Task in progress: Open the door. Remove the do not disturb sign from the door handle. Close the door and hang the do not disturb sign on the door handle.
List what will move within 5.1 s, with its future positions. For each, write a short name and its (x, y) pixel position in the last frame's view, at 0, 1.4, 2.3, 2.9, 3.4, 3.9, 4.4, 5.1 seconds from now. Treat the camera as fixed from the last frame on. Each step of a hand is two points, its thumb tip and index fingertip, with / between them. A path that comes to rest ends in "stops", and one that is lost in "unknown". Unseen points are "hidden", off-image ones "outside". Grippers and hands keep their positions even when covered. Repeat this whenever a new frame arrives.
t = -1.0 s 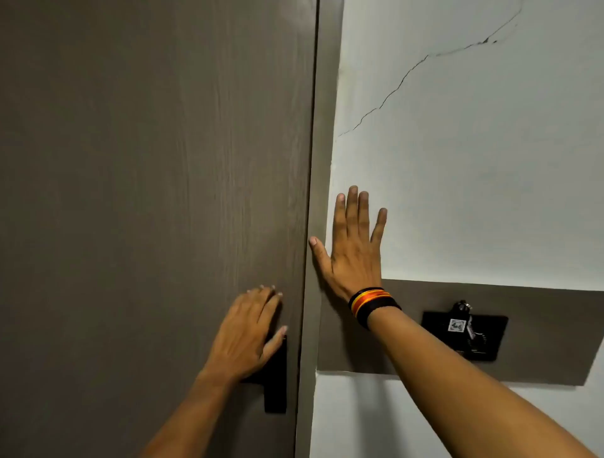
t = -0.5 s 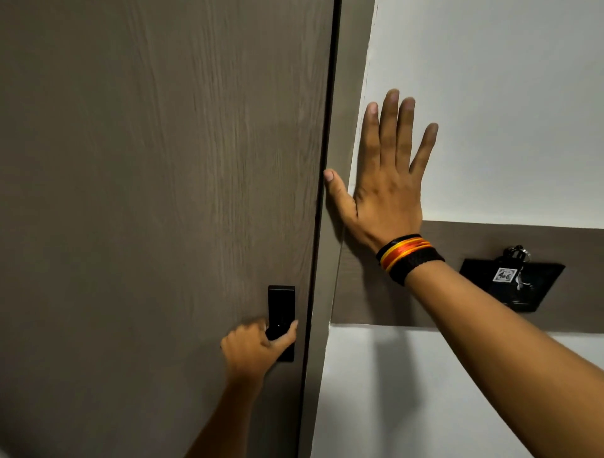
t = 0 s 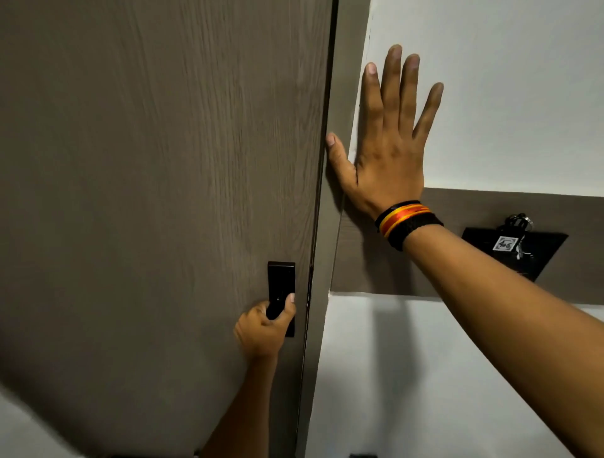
brown wooden door with black lever handle: (165, 208) outside outside outside (81, 236) (141, 216) (154, 215) (148, 209)
white do not disturb sign: hidden hidden outside (248, 352) (355, 335) (392, 324) (372, 302) (368, 296)
left hand: (293, 299)/(277, 324) outside outside outside (261, 404)/(206, 422) (286, 318)/(266, 335) (291, 299)/(273, 319) (290, 302)/(247, 314)
right hand: (331, 126)/(380, 67) outside outside (222, 346)/(264, 354) (326, 311)/(366, 322) (368, 302)/(409, 315) (349, 285)/(387, 295) (344, 282)/(383, 290)

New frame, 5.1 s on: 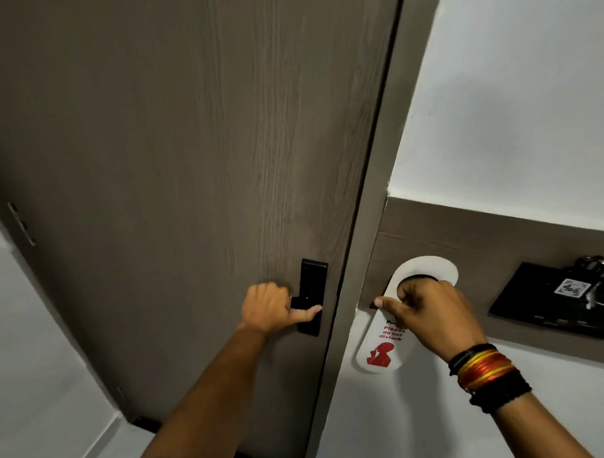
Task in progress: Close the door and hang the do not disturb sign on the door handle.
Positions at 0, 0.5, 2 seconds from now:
brown wooden door with black lever handle: (198, 198) (174, 187) hidden
white do not disturb sign: (398, 316) (393, 311) outside
left hand: (317, 307)/(274, 311) (358, 313)/(340, 303) outside
right hand: (375, 297)/(416, 314) (361, 278)/(403, 297) outside

